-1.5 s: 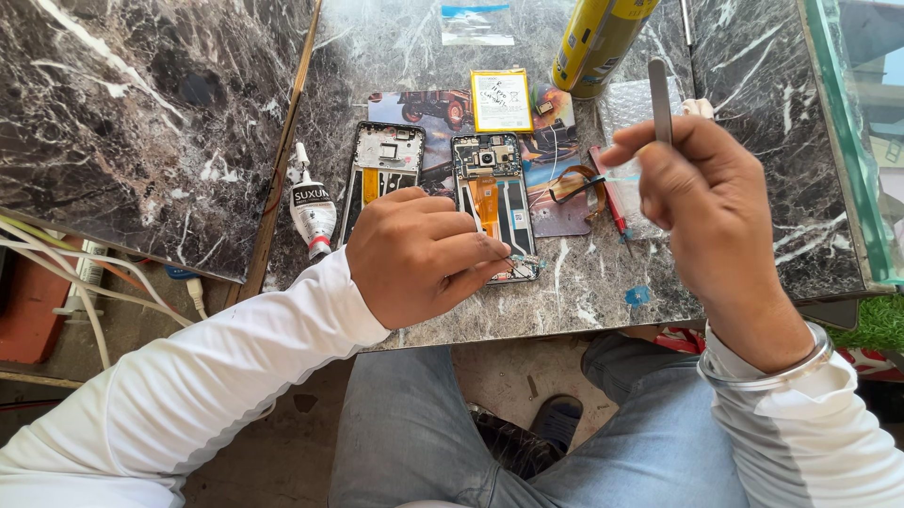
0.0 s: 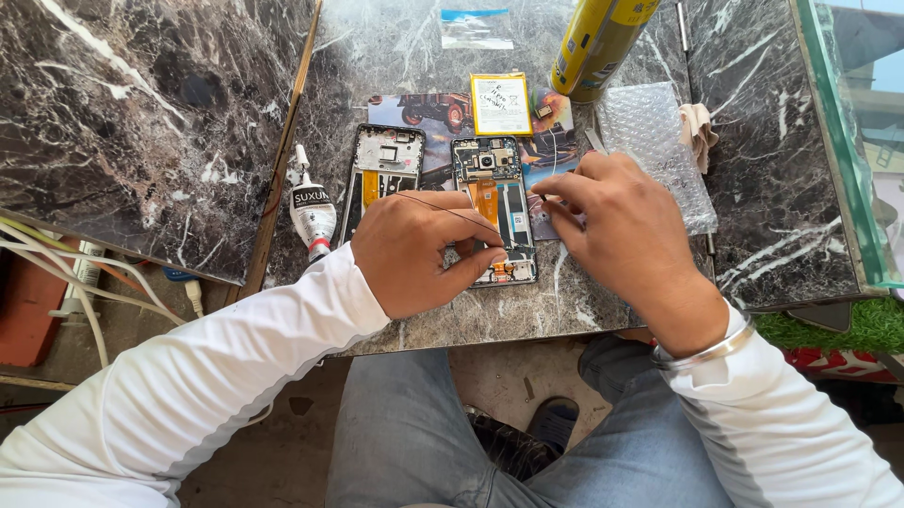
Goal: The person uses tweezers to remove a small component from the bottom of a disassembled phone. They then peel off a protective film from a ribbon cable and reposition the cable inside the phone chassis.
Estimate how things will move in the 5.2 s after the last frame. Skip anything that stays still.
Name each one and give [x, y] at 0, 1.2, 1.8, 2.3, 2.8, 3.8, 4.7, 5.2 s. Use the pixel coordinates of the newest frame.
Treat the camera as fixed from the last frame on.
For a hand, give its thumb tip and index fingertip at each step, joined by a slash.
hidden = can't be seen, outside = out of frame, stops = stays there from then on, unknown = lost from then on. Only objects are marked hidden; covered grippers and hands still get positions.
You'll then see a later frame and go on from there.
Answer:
small circuit board with black wire: [501, 254] [495, 253] [498, 248] [501, 240] [515, 241] [517, 239] [514, 227] [514, 224]
thin white antenna cable: hidden [533, 192] [531, 204] [540, 187] [551, 196] [604, 250] [589, 261] [590, 260]
left hand: [495, 257]/[489, 248] [490, 259]/[486, 249] [491, 257]/[488, 243] [492, 249]/[486, 232] [492, 250]/[490, 232] [495, 255]/[493, 237] [494, 250]/[490, 230] [494, 247]/[490, 227]
right hand: [543, 208]/[541, 190] [550, 194]/[543, 180] [554, 201]/[556, 180] [552, 211]/[553, 176] [545, 220]/[547, 194] [563, 216]/[565, 205] [554, 226]/[558, 215] [555, 220]/[558, 211]

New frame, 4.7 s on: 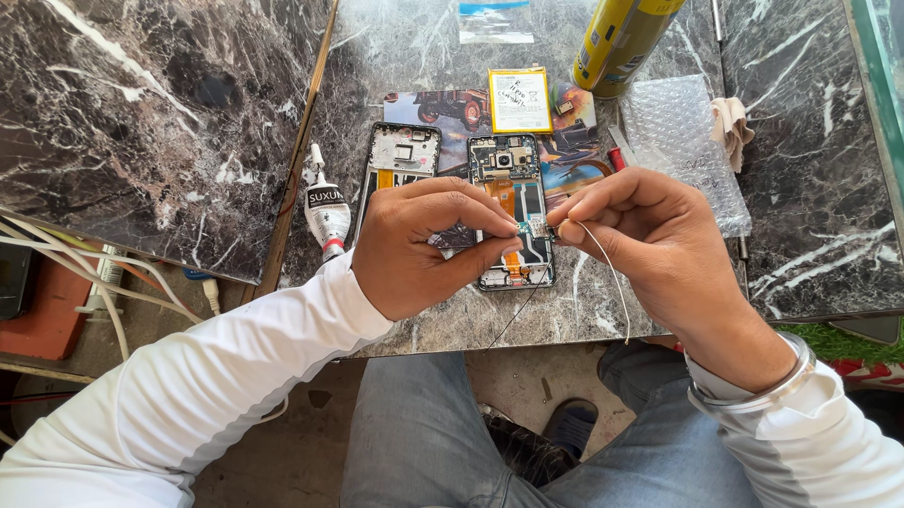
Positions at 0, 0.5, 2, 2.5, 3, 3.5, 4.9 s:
thin white antenna cable: [610, 264] [612, 263] [578, 278] [562, 276] [579, 281] [579, 275] hidden
left hand: [511, 251]/[507, 231] [512, 248]/[508, 228] [505, 241]/[493, 227] [501, 241]/[489, 228] [499, 248]/[486, 233] [501, 242]/[489, 225] [501, 250]/[503, 238]
right hand: [574, 226]/[579, 216] [575, 221]/[579, 211] [566, 245]/[564, 224] [550, 247]/[560, 209] [536, 245]/[594, 227] [538, 242]/[601, 234] [549, 245]/[598, 196]

